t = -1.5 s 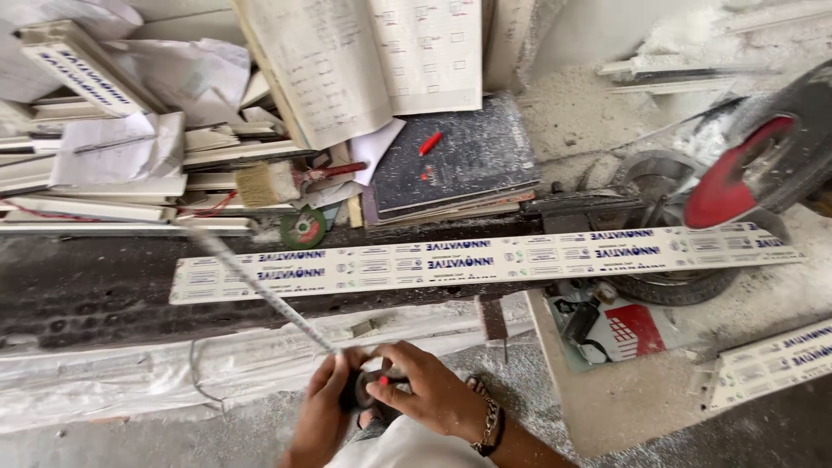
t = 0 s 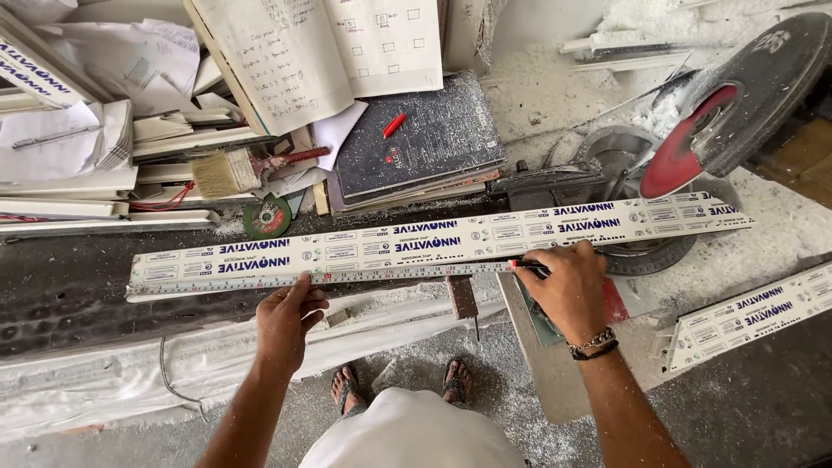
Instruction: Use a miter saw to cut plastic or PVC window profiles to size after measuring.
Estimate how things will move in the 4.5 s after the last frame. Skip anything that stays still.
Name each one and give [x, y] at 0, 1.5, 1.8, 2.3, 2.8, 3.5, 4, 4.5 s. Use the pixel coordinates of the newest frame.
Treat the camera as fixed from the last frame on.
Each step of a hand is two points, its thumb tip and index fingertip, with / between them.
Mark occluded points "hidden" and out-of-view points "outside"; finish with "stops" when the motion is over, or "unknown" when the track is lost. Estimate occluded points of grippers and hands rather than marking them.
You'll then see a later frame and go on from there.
white PVC profile with printed film: [435, 247] [435, 247] [435, 247] [435, 247] [435, 247] [491, 245] [529, 233] [519, 198]
round tape measure: [546, 270] [540, 266] [539, 267] [502, 296] [471, 317] [577, 349] stops
black marker with red end: [528, 264] [527, 261] [528, 261] [496, 295] [475, 314] [571, 346] [761, 387] outside
left hand: [302, 278]/[311, 291] [302, 277]/[311, 290] [304, 277]/[313, 292] [326, 289]/[335, 305] [403, 330]/[399, 335] [401, 278]/[400, 236] [449, 275]/[447, 211] [515, 233]/[524, 203]
right hand: [515, 272]/[526, 260] [513, 267]/[523, 257] [514, 270]/[524, 257] [481, 299]/[488, 286] [454, 315]/[459, 307] [563, 347]/[588, 337] [756, 351]/[725, 314] outside

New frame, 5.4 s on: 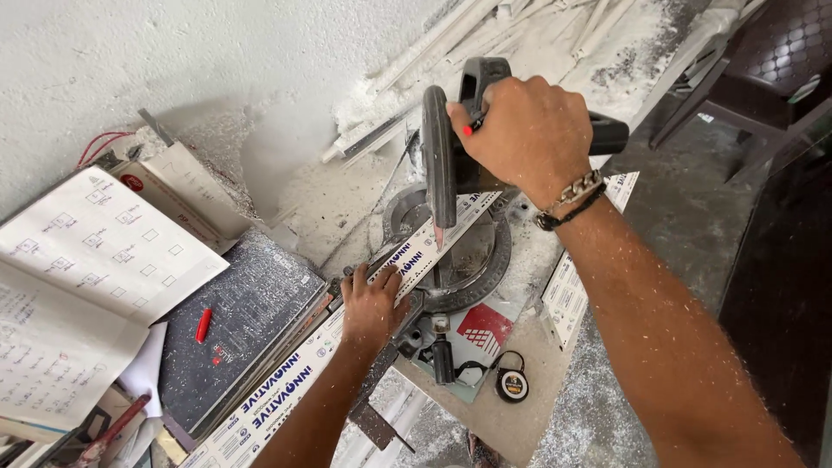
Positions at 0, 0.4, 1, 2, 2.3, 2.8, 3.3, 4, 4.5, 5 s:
white PVC profile with printed film: [364, 312] [378, 292] [384, 281] [393, 275] [395, 273] [399, 271] [391, 276] [324, 349] stops
black marker with red end: [476, 122] [472, 154] [473, 175] [477, 191] [479, 196] [478, 213] [482, 218] [497, 256] [499, 267] [500, 255]
miter saw with red blade: [474, 143] [470, 159] [470, 168] [468, 173] [470, 176] [470, 182] [475, 182] [496, 185] stops
right hand: [451, 117]/[499, 134] [453, 139]/[494, 155] [452, 153]/[493, 173] [461, 163]/[495, 181] [463, 168]/[496, 186] [466, 181]/[496, 193] [466, 185]/[493, 192] [477, 226]/[494, 221] [479, 236]/[497, 230] [480, 218]/[501, 219]

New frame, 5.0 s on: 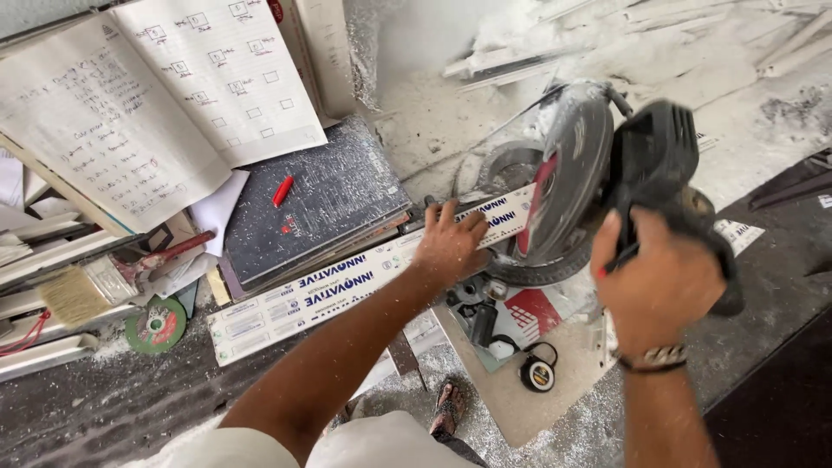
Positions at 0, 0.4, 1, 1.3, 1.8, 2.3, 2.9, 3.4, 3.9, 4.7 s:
white PVC profile with printed film: [380, 270] [366, 287] [258, 354] [258, 354] [258, 354] [258, 354] [258, 354] [258, 354] [257, 367] [337, 292]
round tape measure: [537, 374] [537, 374] [494, 411] [411, 431] [439, 316] [450, 302] [444, 288] [436, 339] [538, 378] [541, 385]
black marker with red end: [619, 260] [724, 313] [517, 424] [436, 438] [447, 306] [460, 297] [458, 287] [455, 342] [554, 383] [625, 247]
miter saw with red blade: [611, 175] [639, 153] stops
mitered white PVC profile piece: hidden [587, 204] [587, 204] [587, 204] [587, 204] [587, 204] [587, 204] [587, 204] [587, 204] [625, 221]
left hand: [483, 263]/[483, 224] [372, 323]/[376, 268] [425, 413]/[428, 409] [373, 430]/[378, 435] outside outside outside outside [326, 369]/[304, 318] [314, 333]/[305, 284]
right hand: [622, 212]/[639, 222] [683, 262]/[703, 245] [493, 413]/[494, 394] [397, 443]/[408, 428] [416, 319]/[433, 303] [428, 303]/[446, 289] [430, 293]/[445, 283] [422, 352]/[435, 343] [523, 379]/[550, 365] [617, 231]/[616, 237]

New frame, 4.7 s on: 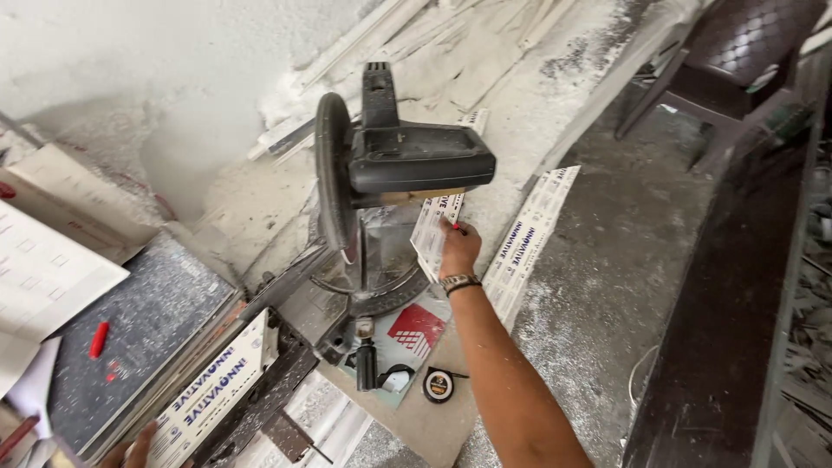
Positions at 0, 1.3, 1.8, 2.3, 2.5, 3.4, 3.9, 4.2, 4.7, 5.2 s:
white PVC profile with printed film: [202, 403] hidden outside outside outside [236, 355] [240, 350] [237, 353] stops
black marker with red end: [459, 229] hidden hidden [586, 287] [433, 240] [387, 145] [371, 161] [369, 176] [375, 194] [382, 216]
miter saw with red blade: [377, 156] [377, 156] [377, 156] [377, 156] [377, 156] [389, 155] [380, 159] [376, 164] [379, 169] [384, 177]

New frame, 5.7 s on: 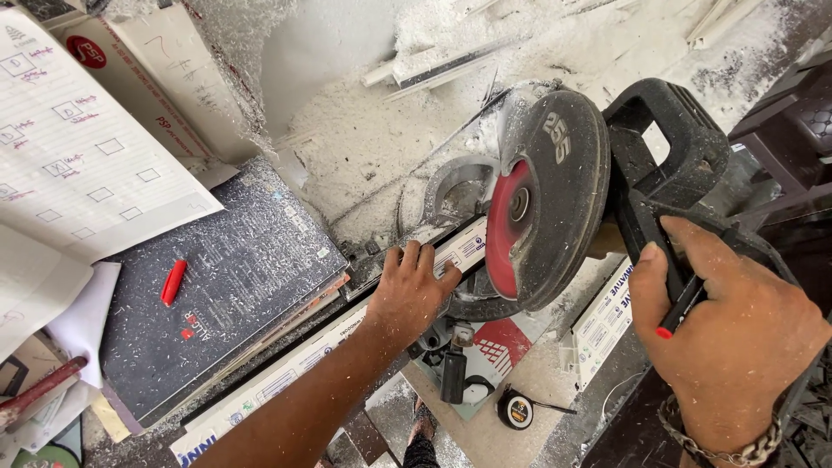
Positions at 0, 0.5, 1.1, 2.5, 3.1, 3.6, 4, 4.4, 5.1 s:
white PVC profile with printed film: [341, 335] [341, 335] [343, 335] [345, 332] [335, 353] outside outside outside outside
black marker with red end: [680, 309] [648, 330] [621, 350] [597, 360] [662, 310] outside [827, 396] [611, 341] [583, 314]
miter saw with red blade: [595, 195] [583, 203] [574, 212] [564, 215] [590, 204] [659, 179] [637, 204] stops
small white PVC offcut: hidden hidden hidden hidden hidden [513, 250] [513, 250] [513, 250] [558, 308]
left hand: [429, 289]/[446, 266] [432, 292]/[447, 267] [434, 292]/[450, 265] [436, 293]/[451, 266] [429, 290]/[443, 252] [308, 424]/[290, 388] outside/[283, 430] outside/[274, 457] outside/[256, 454]
right hand: [652, 249]/[678, 228] [632, 276]/[656, 250] [610, 292]/[636, 270] [587, 310]/[608, 286] [648, 244]/[670, 237] [823, 248]/outside [810, 307]/outside [592, 310]/[604, 301] [564, 301]/[578, 295]

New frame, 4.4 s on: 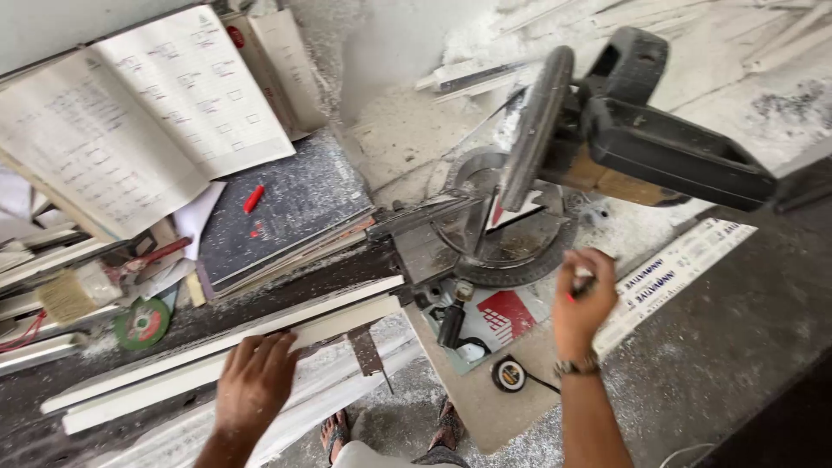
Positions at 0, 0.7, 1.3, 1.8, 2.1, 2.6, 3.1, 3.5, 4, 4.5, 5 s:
white PVC profile with printed film: [227, 358] [239, 363] [259, 370] [333, 289] [226, 329] [181, 344] [181, 344] [181, 344] [181, 344] [181, 344] [191, 346]
round tape measure: [508, 374] [508, 374] [508, 374] [508, 374] [506, 371] [385, 402] [387, 334] [396, 300] [402, 292] [402, 302] [509, 374]
black marker with red end: [582, 286] [576, 281] [578, 443] outside [520, 384] [386, 404] [383, 342] [389, 309] [398, 285] [401, 295] [513, 371]
small white PVC offcut: [514, 211] [544, 262] [522, 424] outside hidden hidden hidden hidden hidden hidden hidden
left hand: [297, 353]/[291, 333] [296, 355]/[278, 314] [311, 378]/[295, 319] [307, 313]/[310, 259] [247, 359]/[225, 292] [361, 399]/[372, 406] [43, 441]/[55, 439] [5, 454]/[5, 448] [10, 442]/[11, 439] outside [244, 355]/[224, 303]
right hand: [568, 258]/[578, 248] [558, 265]/[575, 265] [546, 433]/[549, 428] outside [501, 386]/[520, 358] [366, 401]/[376, 393] [360, 346]/[366, 326] [360, 307]/[375, 295] [372, 297]/[383, 288] [374, 308]/[386, 300] [473, 369]/[501, 355]

